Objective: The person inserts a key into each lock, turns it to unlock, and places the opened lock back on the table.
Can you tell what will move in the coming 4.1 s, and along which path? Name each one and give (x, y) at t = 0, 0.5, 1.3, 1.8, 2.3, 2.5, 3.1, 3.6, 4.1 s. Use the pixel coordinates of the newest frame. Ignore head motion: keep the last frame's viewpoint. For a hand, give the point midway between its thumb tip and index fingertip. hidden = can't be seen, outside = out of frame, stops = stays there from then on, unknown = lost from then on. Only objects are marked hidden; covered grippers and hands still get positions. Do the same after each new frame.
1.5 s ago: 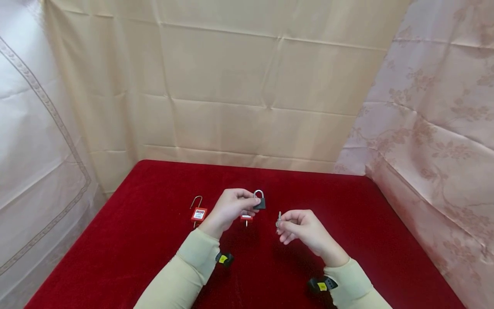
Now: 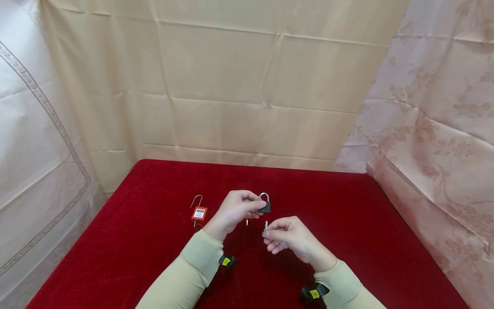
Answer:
silver key on ring: (266, 230) (268, 229) (269, 228) (269, 229) (270, 228) (270, 228) (269, 225) (271, 220) (271, 219)
right hand: (265, 236) (267, 234) (268, 231) (269, 232) (270, 231) (270, 230) (270, 226) (272, 220) (272, 219)

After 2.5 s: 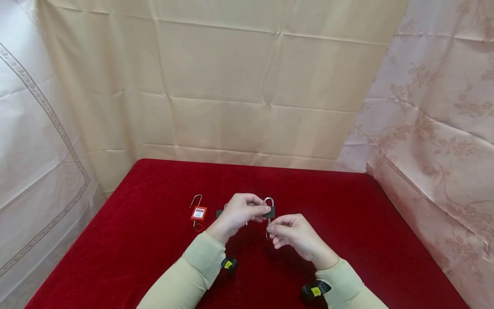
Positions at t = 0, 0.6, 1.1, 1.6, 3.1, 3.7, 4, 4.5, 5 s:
black padlock with silver shackle: (269, 209) (268, 207) (269, 207) (269, 206) (265, 200) (265, 199) (265, 199) (266, 199) (269, 198)
silver key on ring: (269, 227) (269, 225) (271, 219) (270, 219) (267, 212) stops
left hand: (269, 208) (268, 207) (269, 207) (267, 206) (263, 198) (263, 198) (263, 198) stops
right hand: (269, 230) (270, 226) (272, 220) (272, 219) stops

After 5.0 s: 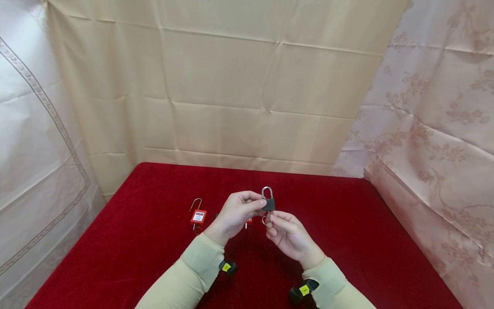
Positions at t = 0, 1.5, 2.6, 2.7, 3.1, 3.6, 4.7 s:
black padlock with silver shackle: (268, 202) (264, 199) (266, 202) (267, 203) (270, 208) (272, 214) (273, 216)
silver key on ring: (268, 216) (266, 212) (268, 216) (268, 217) (271, 221) (272, 228) (271, 230)
left hand: (266, 201) (262, 199) (265, 202) (265, 203) (268, 207) (272, 213) (271, 214)
right hand: (271, 219) (273, 212) (288, 186) (286, 188) (282, 192) (275, 200) (276, 203)

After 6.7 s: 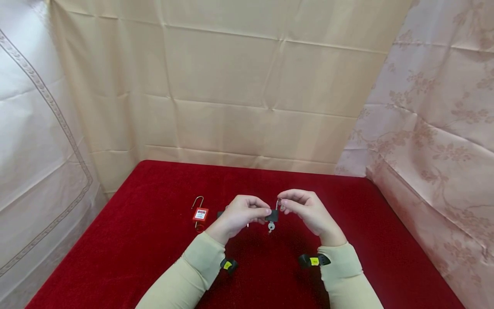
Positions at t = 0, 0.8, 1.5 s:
black padlock with silver shackle: (272, 214) (272, 213) (265, 203)
silver key on ring: (271, 226) (270, 225) (264, 215)
left hand: (271, 211) (270, 210) (263, 203)
right hand: (282, 201) (284, 201) (292, 190)

